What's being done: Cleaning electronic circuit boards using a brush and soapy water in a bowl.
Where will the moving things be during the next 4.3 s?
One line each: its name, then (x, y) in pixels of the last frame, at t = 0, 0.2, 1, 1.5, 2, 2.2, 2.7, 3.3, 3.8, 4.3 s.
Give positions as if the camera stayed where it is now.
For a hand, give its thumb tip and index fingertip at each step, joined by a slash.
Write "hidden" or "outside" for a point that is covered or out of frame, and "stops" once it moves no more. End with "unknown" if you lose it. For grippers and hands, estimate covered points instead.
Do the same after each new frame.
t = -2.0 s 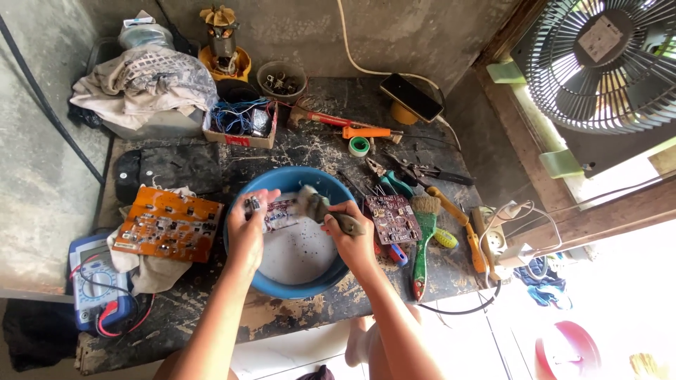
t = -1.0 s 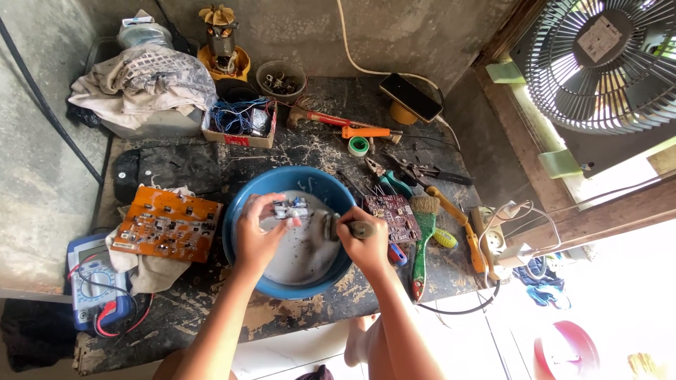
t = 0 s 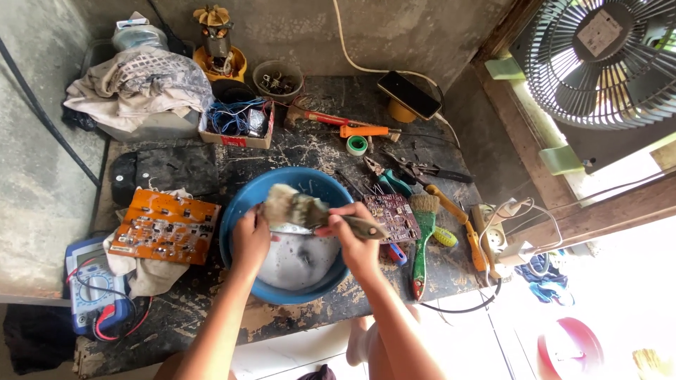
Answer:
olive-handled paintbrush: (320, 215) (321, 220) (335, 227) (322, 223) (322, 224) (324, 229) (338, 229) (332, 240) (335, 228) (314, 217)
left hand: (261, 212)/(269, 209) (260, 209)/(262, 208) (257, 206)/(262, 213) (259, 207)/(263, 215) (259, 206)/(261, 216) (258, 209)/(261, 218) (259, 208)/(261, 205) (266, 227)/(258, 207) (258, 225)/(253, 207) (261, 215)/(255, 202)
right hand: (334, 217)/(330, 213) (328, 218)/(325, 216) (342, 222)/(338, 225) (333, 218)/(327, 217) (331, 224)/(327, 223) (329, 223)/(323, 229) (346, 224)/(342, 222) (329, 242)/(336, 234) (339, 228)/(343, 219) (326, 220)/(327, 217)

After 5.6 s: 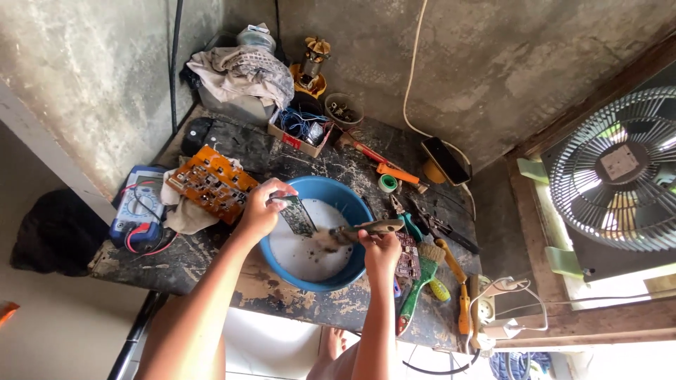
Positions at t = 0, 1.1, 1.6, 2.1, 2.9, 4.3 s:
small green-backed circuit board: (297, 215) (294, 210) (304, 213) (307, 216) (308, 217) (315, 221)
olive-handled paintbrush: (356, 233) (350, 220) (345, 214) (343, 218) (361, 220) (361, 227)
left hand: (285, 202)/(296, 195) (286, 206)/(305, 195) (290, 217)/(312, 184) (290, 216)/(312, 180) (293, 215)/(312, 182) (293, 220)/(317, 186)
right hand: (362, 233)/(367, 230) (358, 219)/(360, 218) (354, 219)/(358, 216) (345, 218)/(348, 220) (368, 219)/(370, 218) (366, 224)/(369, 223)

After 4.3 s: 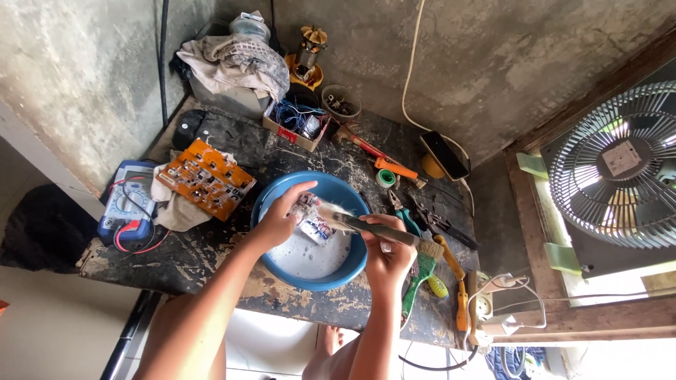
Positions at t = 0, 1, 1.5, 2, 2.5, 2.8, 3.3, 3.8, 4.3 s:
olive-handled paintbrush: (360, 226) (359, 226) (359, 220) (367, 222) (364, 223) (375, 223) stops
left hand: (290, 217)/(314, 182) (292, 225)/(321, 190) (289, 219)/(311, 186) (289, 220)/(311, 186) (294, 222)/(316, 189) (298, 223)/(321, 191) (298, 223)/(318, 187) (293, 214)/(301, 173) (294, 211)/(306, 191)
right hand: (365, 223)/(368, 222) (366, 224)/(369, 220) (370, 218)/(367, 215) (371, 217)/(373, 212) (371, 217)/(374, 213) (373, 218)/(380, 215) (373, 217)/(383, 218) stops

